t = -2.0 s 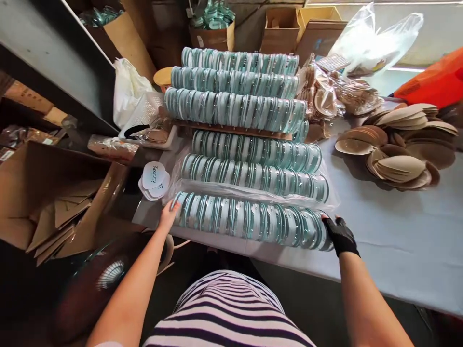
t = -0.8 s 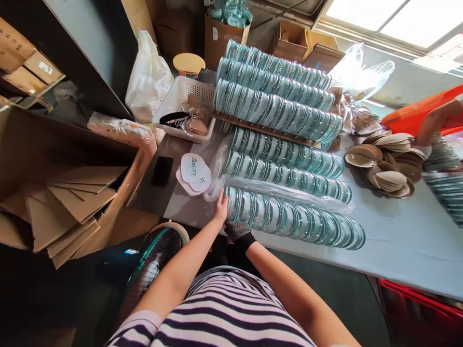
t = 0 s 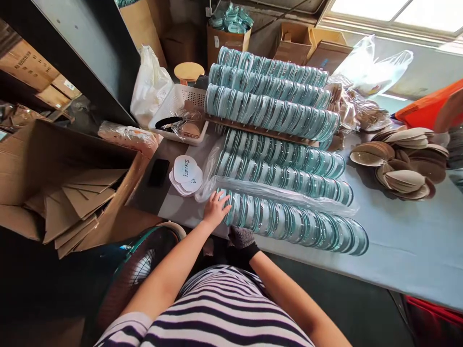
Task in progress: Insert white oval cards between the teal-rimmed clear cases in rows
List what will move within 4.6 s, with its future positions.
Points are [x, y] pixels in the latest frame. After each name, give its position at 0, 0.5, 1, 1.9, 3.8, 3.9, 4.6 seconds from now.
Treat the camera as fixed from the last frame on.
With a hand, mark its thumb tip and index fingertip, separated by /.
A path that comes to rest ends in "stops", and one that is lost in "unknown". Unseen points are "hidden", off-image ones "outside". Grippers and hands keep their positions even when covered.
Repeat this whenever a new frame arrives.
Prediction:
row of teal-rimmed clear cases: [294, 222] [291, 223] [288, 223] [285, 222] [280, 221] [279, 220] [268, 216]
left hand: [229, 205]/[230, 197] [243, 221]/[247, 205] [244, 219]/[246, 204] [255, 224]/[260, 210] [285, 234]/[290, 215] [285, 234]/[290, 216] unknown
right hand: [232, 231]/[231, 230] [251, 201]/[252, 201] [246, 234]/[244, 232] [260, 230]/[258, 228] [291, 234]/[287, 231] [288, 246]/[284, 244] [306, 217]/[303, 216]

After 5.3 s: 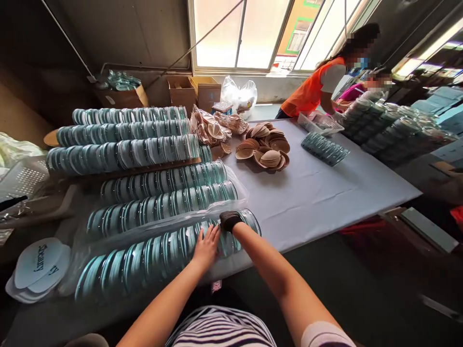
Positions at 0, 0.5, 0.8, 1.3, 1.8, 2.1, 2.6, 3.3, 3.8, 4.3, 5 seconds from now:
row of teal-rimmed clear cases: [170, 253] [167, 248] [170, 245] [162, 252] [160, 253] [164, 253] [161, 254] [165, 250] [191, 249] stops
stack of white oval cards: [40, 266] [40, 266] [40, 266] [40, 266] [40, 266] [40, 266] [40, 266] [40, 266] [40, 266] [40, 266] [73, 254]
left hand: [222, 247]/[221, 229] [214, 247]/[219, 230] [214, 246]/[218, 229] [231, 245]/[232, 225] [232, 240]/[232, 222] [232, 242]/[231, 223] [245, 238]/[243, 219] [238, 239]/[241, 220] [242, 238]/[243, 220] [54, 281]/[35, 277] [60, 269]/[47, 267]
right hand: [220, 221]/[224, 220] [224, 248]/[223, 244] [228, 263]/[227, 258] [234, 218]/[236, 218] [235, 229]/[234, 228] [240, 254]/[239, 255] [240, 212]/[240, 211] [237, 248]/[236, 248] unknown

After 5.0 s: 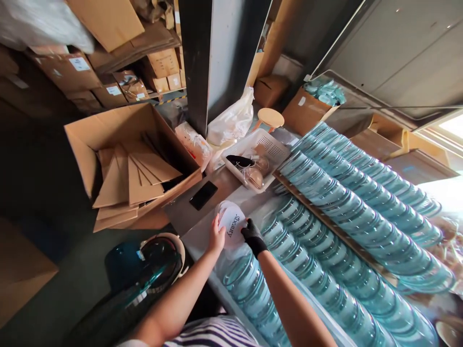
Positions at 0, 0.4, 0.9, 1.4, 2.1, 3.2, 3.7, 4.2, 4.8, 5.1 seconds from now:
stack of white oval cards: [231, 223] [227, 220] [221, 214] [223, 221] [241, 218] outside outside outside outside outside
left hand: [222, 226]/[218, 214] [221, 222]/[212, 207] [214, 213]/[213, 209] [217, 221]/[215, 210] [230, 219]/[225, 208] outside outside outside outside outside

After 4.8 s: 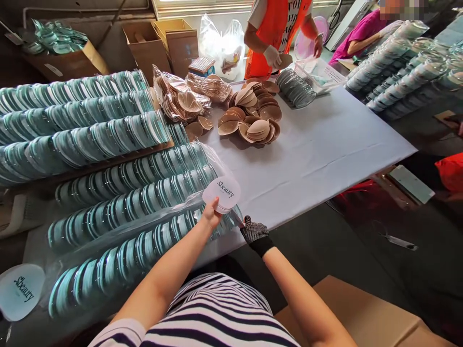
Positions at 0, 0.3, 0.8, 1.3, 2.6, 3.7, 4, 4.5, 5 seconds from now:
stack of white oval cards: [222, 194] [223, 194] [225, 197] [209, 204] [208, 200] [194, 204] stops
white oval card: hidden hidden hidden hidden hidden [211, 213] [230, 254] [220, 249] [214, 233]
left hand: [220, 197]/[219, 193] [220, 197]/[220, 194] [224, 198]/[222, 194] [209, 205]/[206, 200] [205, 203]/[204, 198] unknown
right hand: [243, 226]/[245, 224] [241, 220]/[240, 223] [244, 208]/[243, 208] unknown

